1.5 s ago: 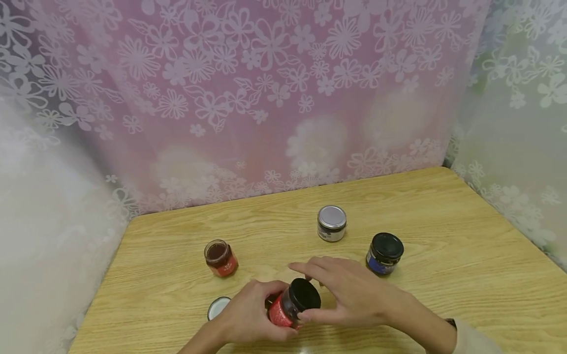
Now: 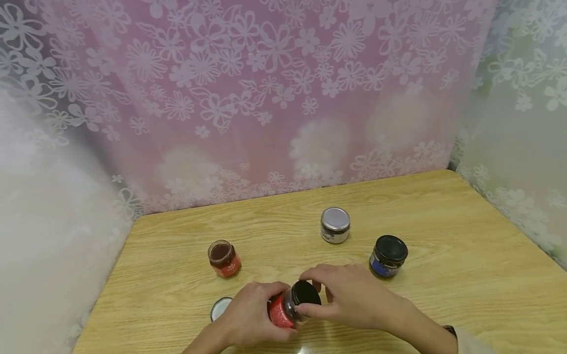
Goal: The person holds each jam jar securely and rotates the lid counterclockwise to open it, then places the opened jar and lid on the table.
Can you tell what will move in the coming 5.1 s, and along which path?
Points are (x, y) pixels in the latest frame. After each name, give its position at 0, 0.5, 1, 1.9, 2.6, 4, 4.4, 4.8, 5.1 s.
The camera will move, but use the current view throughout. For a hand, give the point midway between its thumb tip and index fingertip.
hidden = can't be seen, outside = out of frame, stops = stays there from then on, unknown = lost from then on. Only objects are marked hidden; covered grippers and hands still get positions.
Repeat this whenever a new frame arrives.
small red-label jam jar: (284, 310) (284, 310) (284, 311) (281, 294) (277, 271) (272, 258) stops
small black lid with white underside: (306, 295) (305, 298) (305, 297) (307, 286) (309, 280) (307, 288) stops
left hand: (302, 315) (301, 316) (301, 316) (295, 297) (288, 274) (284, 258) (283, 255) (282, 251) (279, 242)
right hand: (304, 296) (303, 296) (304, 300) (308, 287) (311, 281) (309, 288) stops

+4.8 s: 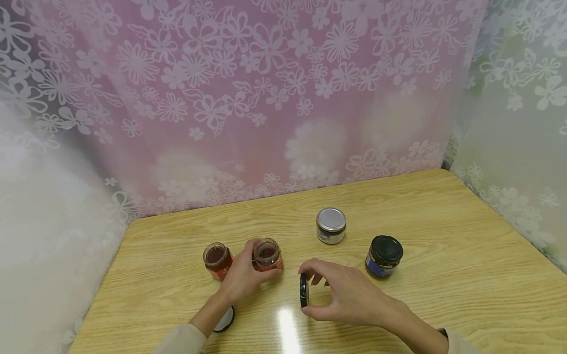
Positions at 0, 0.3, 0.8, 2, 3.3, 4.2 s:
small black lid with white underside: (304, 290) (305, 289) (304, 287) (296, 297) (282, 310) (280, 311)
left hand: (278, 252) (274, 244) (271, 255) (271, 304) (267, 310) (268, 311)
right hand: (306, 291) (307, 289) (306, 288) (299, 297) (285, 309) (285, 313)

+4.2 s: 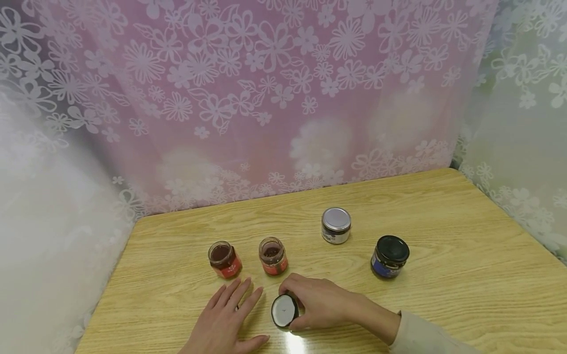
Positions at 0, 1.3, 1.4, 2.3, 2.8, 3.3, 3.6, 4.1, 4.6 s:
left hand: (272, 310) (272, 314) (272, 313) (272, 289) (284, 271) (298, 257) (307, 246) (325, 236) (334, 229)
right hand: (290, 312) (289, 316) (288, 315) (307, 288) (327, 261) (345, 231) (352, 226) (356, 224) unknown

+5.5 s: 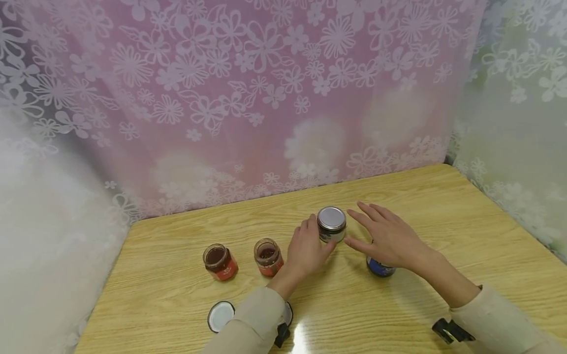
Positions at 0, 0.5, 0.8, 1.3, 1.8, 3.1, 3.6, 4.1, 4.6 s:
blue-and-white-label jam jar: (332, 231) (331, 231) (330, 231) (330, 230) (330, 231) (329, 224) (333, 237) (327, 260) (324, 277)
silver metal lid: (331, 217) (332, 217) (332, 218) (331, 218) (331, 219) (334, 211) (342, 226) (339, 252) (337, 270)
left hand: (330, 227) (336, 227) (336, 226) (337, 225) (337, 225) (338, 219) (345, 235) (340, 260) (336, 277)

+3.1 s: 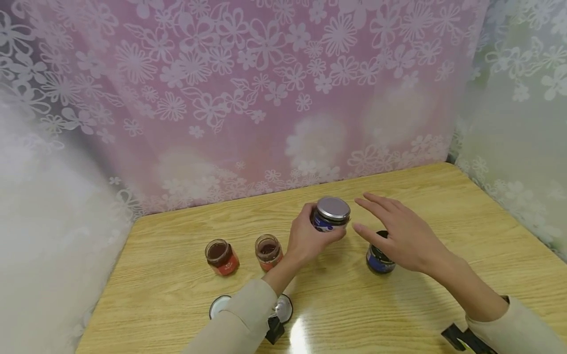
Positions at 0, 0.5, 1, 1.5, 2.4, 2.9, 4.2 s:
blue-and-white-label jam jar: (329, 220) (333, 232) (327, 256) (323, 272) (320, 293) (317, 297) (311, 299)
silver metal lid: (334, 207) (341, 222) (338, 248) (336, 265) (335, 286) (334, 289) (324, 292)
left hand: (339, 216) (345, 232) (339, 256) (335, 273) (333, 294) (333, 299) (325, 300)
right hand: (361, 213) (359, 221) (348, 241) (338, 261) (331, 285) (329, 288) (330, 280)

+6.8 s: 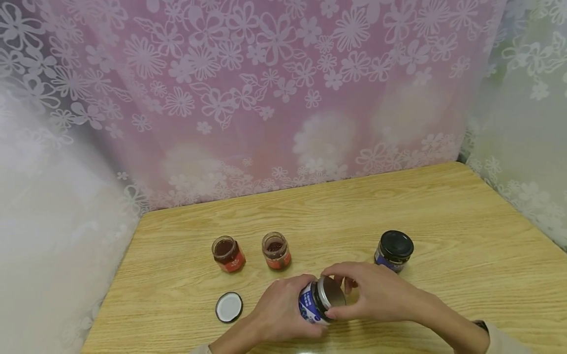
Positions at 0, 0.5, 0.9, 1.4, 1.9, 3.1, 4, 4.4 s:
blue-and-white-label jam jar: (315, 302) (313, 300) (314, 300) (312, 301) (313, 303) (317, 299) (316, 296) (318, 284)
silver metal lid: (331, 295) (330, 294) (330, 294) (330, 294) (333, 296) (339, 291) (353, 284) (360, 283)
left hand: (328, 305) (327, 302) (328, 304) (328, 304) (330, 306) (330, 302) (326, 298) (329, 285)
right hand: (330, 292) (329, 286) (329, 291) (329, 291) (331, 293) (339, 291) (354, 282) (361, 282)

